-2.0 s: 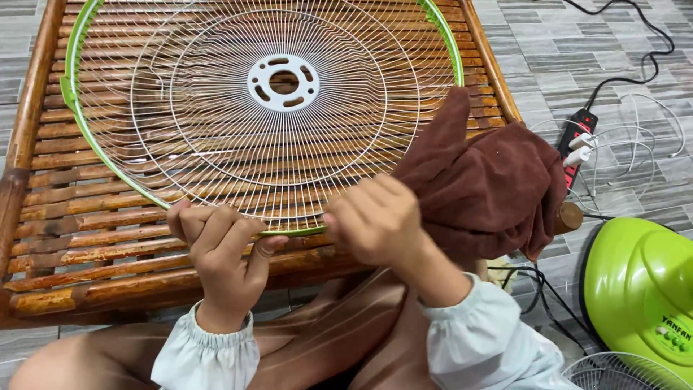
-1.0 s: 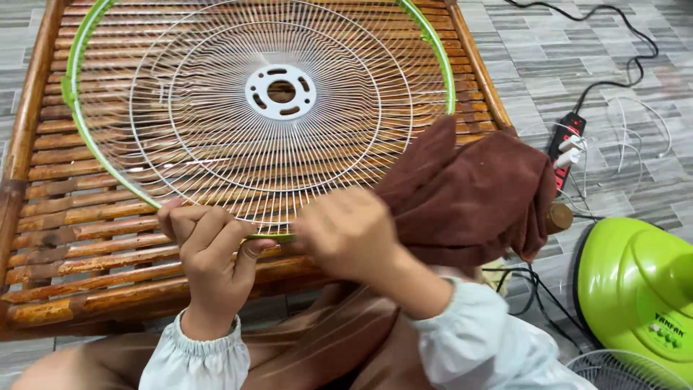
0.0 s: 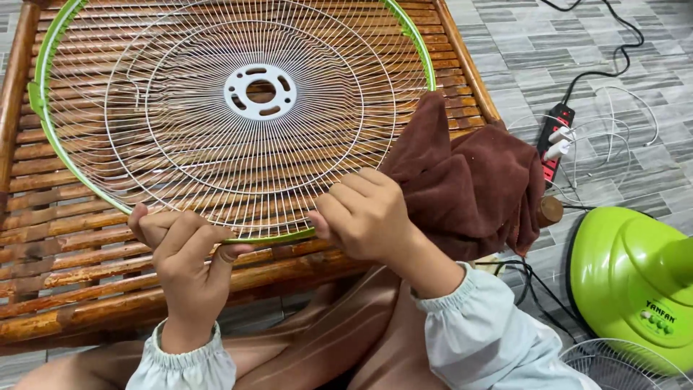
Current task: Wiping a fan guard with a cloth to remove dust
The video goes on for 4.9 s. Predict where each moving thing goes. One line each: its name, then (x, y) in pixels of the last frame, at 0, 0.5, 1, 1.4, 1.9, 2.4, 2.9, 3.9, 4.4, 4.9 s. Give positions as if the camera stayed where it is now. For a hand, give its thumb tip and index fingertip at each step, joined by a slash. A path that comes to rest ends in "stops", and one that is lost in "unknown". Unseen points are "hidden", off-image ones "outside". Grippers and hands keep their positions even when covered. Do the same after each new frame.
white wire fan guard with green rim: (258, 92) (259, 91) (264, 95) (261, 96) (275, 102) (279, 96) (276, 96) stops
brown cloth: (466, 184) (460, 187) (464, 176) (441, 201) (474, 179) (445, 207) (472, 175) (465, 197) (465, 192) (459, 207)
left hand: (257, 240)/(235, 245) (256, 241)/(236, 248) (249, 236)/(232, 245) (254, 239)/(237, 244) (242, 245)/(224, 248) (239, 240)/(223, 241) (232, 240)/(218, 245) (227, 237)/(211, 237) (282, 238)/(272, 227) (273, 233)/(267, 238)
right hand: (310, 202)/(328, 211) (277, 229)/(316, 224) (369, 249)/(350, 187) (276, 240)/(274, 221) (382, 209)/(381, 197) (281, 235)/(284, 222) (398, 201)/(394, 186) (377, 207)/(372, 195) (351, 233)/(339, 203) (311, 232)/(302, 215)

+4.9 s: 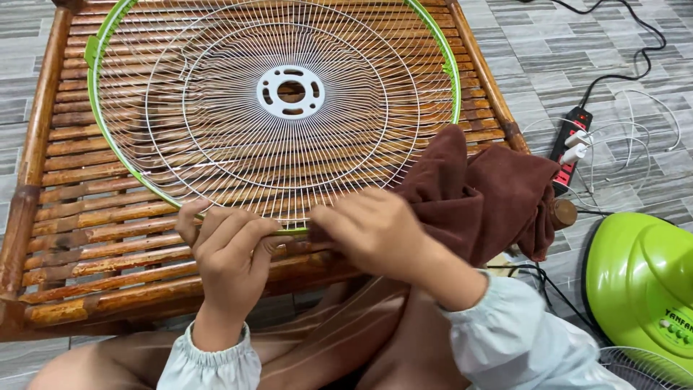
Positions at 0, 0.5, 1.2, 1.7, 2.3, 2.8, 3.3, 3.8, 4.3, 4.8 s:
brown cloth: (471, 200) (484, 182) (480, 190) (494, 185) (477, 202) (496, 191) (467, 193) (488, 191) (479, 203) (473, 206)
left hand: (287, 224)/(281, 229) (280, 221)/(276, 229) (276, 223)/(272, 234) (249, 230)/(246, 231) (241, 229)/(239, 232) (233, 222)/(229, 223) (234, 222)/(233, 225) (214, 231)/(209, 227) (294, 231)/(295, 220) (276, 237)/(281, 236)
right hand: (324, 224)/(315, 207) (381, 200)/(377, 186) (372, 202)/(368, 193) (397, 193)/(393, 181) (329, 229)/(320, 214) (408, 187)/(406, 170) (309, 235)/(311, 209) (401, 186)/(397, 171) (335, 221)/(331, 204) (355, 221)/(348, 206)

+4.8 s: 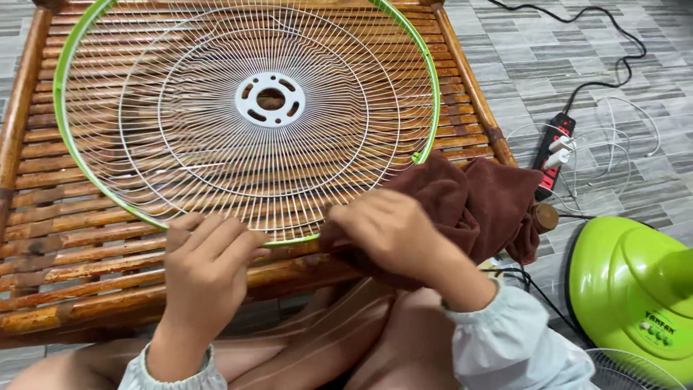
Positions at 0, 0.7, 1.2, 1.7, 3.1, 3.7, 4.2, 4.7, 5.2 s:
brown cloth: (455, 211) (457, 213) (444, 220) (469, 232) (451, 231) (451, 219) (454, 226) (446, 226) (448, 229)
left hand: (259, 241)/(264, 241) (254, 245)/(261, 242) (247, 247)/(254, 243) (244, 247)/(255, 247) (244, 246)/(253, 243) (241, 242)/(251, 241) (223, 245)/(231, 239) (274, 241)/(283, 238) (262, 241)/(270, 245)
right hand: (339, 226)/(332, 211) (312, 238)/(303, 217) (288, 250)/(285, 229) (372, 229)/(367, 207) (330, 242)/(320, 225) (265, 253)/(268, 226) (372, 220)/(365, 201) (298, 251)/(294, 226) (350, 234)/(347, 211)

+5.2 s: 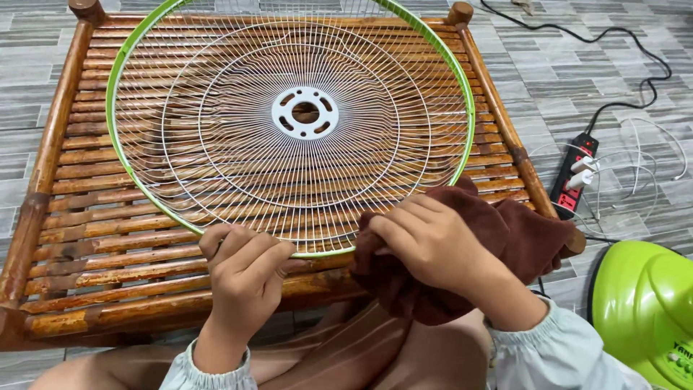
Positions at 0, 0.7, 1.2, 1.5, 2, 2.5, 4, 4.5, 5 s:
white wire fan guard with green rim: (303, 113) (303, 107) (304, 111) (298, 114) (303, 119) (308, 118) stops
left hand: (286, 248)/(294, 252) (286, 246)/(294, 250) (300, 245)/(297, 244) (284, 246)/(291, 248) (317, 265)/(310, 248) (309, 253)/(310, 249) (299, 249)/(304, 253) stops
right hand: (373, 244)/(371, 222) (389, 231)/(386, 209) (339, 247)/(333, 229) (400, 224)/(396, 202) (357, 253)/(352, 232) (373, 246)/(368, 230) (402, 248)/(386, 234) (399, 253)/(382, 234) (378, 263)/(363, 246)

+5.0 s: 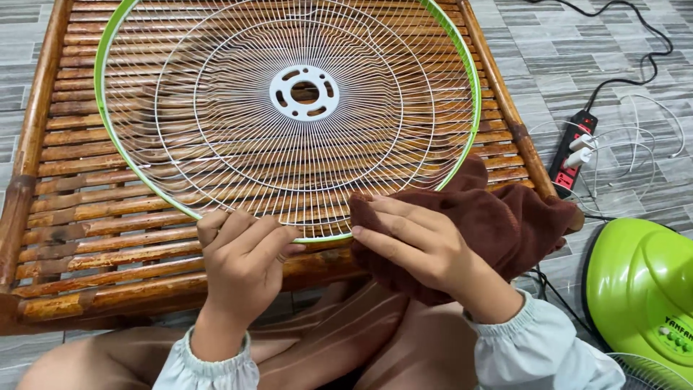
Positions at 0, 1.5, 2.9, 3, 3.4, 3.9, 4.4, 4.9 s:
brown cloth: (471, 230) (478, 234) (475, 241) (474, 238) (468, 235) (468, 241) (477, 236) (473, 244)
left hand: (292, 233)/(295, 235) (264, 230)/(267, 228) (263, 230)/(258, 227) stops
right hand: (372, 246)/(356, 228) (454, 190)/(445, 178) (433, 196)/(423, 182) (423, 208)/(417, 188) (338, 244)/(337, 216) (413, 215)/(411, 189) (379, 234)/(383, 205) (420, 205)/(412, 188)

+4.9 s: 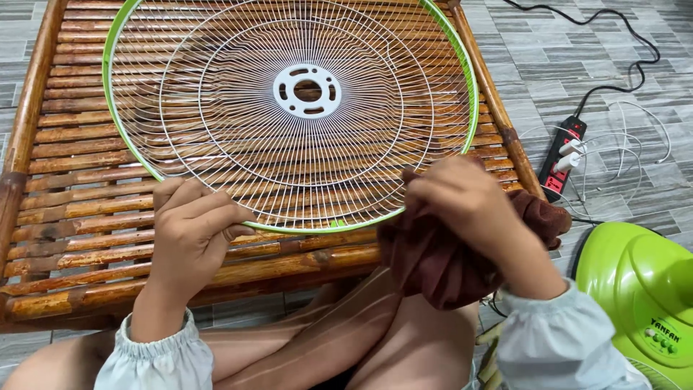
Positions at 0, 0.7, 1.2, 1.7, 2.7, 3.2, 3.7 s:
brown cloth: (466, 238) (466, 235) (468, 238) (475, 234) (467, 241) (468, 238) (475, 252)
left hand: (260, 224)/(255, 219) (330, 247)/(326, 227) (308, 239)/(303, 233) (293, 236)/(300, 237) (297, 237)/(297, 242) (290, 238)/(294, 236) (289, 248)/(290, 246)
right hand: (414, 201)/(406, 184) (362, 233)/(357, 216) (418, 202)/(415, 186) (391, 222)/(389, 207) (433, 205)/(416, 193) (314, 249)/(318, 223) (390, 222)/(398, 196)

